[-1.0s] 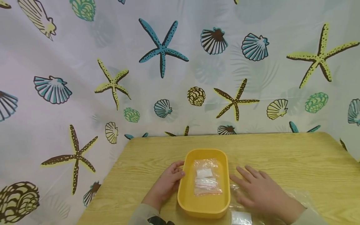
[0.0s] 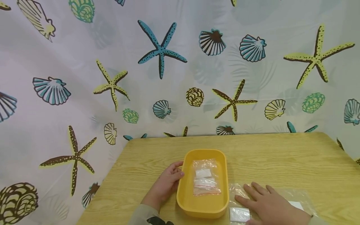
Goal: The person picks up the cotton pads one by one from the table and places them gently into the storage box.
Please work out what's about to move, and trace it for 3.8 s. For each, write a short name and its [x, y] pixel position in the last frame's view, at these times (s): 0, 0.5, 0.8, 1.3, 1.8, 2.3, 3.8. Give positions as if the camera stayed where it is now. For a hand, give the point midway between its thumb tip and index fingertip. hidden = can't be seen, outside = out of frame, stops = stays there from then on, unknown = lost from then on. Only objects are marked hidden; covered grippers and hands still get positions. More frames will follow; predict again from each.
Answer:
cotton pad in clear zip bag: [240, 214] [241, 209] [242, 205] [242, 208] [241, 200] [244, 182] [217, 169]
right hand: [223, 198] [225, 196] [227, 192] [227, 197] [228, 190] [232, 175] [207, 164]

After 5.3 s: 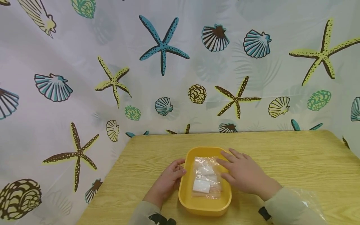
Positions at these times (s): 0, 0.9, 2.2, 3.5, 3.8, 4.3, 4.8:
cotton pad in clear zip bag: [276, 204] [276, 204] [276, 204] [274, 198] [274, 197] [264, 188] [245, 176]
right hand: [205, 162] [232, 167] [255, 188] [254, 195] [255, 190] [248, 181] [231, 170]

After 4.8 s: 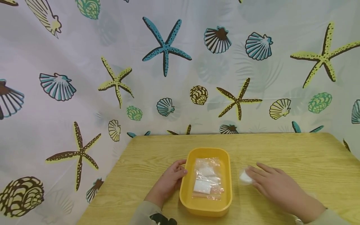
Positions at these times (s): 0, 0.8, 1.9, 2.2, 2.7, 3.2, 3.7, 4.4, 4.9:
cotton pad in clear zip bag: [246, 176] [226, 168] [204, 166] [199, 171] [201, 174] stops
right hand: [232, 171] [214, 163] [194, 162] [190, 163] [192, 166] [200, 167] [210, 167] unknown

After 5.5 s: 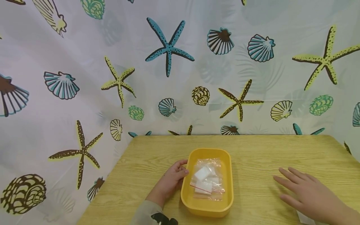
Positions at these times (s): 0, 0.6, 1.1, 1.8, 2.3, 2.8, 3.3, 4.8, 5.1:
cotton pad in clear zip bag: [305, 217] [305, 217] [305, 217] [303, 210] [304, 207] [306, 205] [302, 195] [235, 170] [228, 169]
right hand: [256, 180] [269, 191] [274, 196] [276, 199] [278, 196] [278, 196] [277, 189] [218, 164] [213, 164]

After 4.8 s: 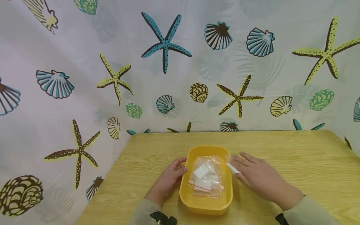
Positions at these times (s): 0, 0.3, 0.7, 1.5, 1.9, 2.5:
cotton pad in clear zip bag: [233, 168] [226, 167] [219, 167] [206, 164] [203, 165] [202, 166]
right hand: [217, 162] [212, 161] [204, 162] [194, 159] [192, 160] unknown

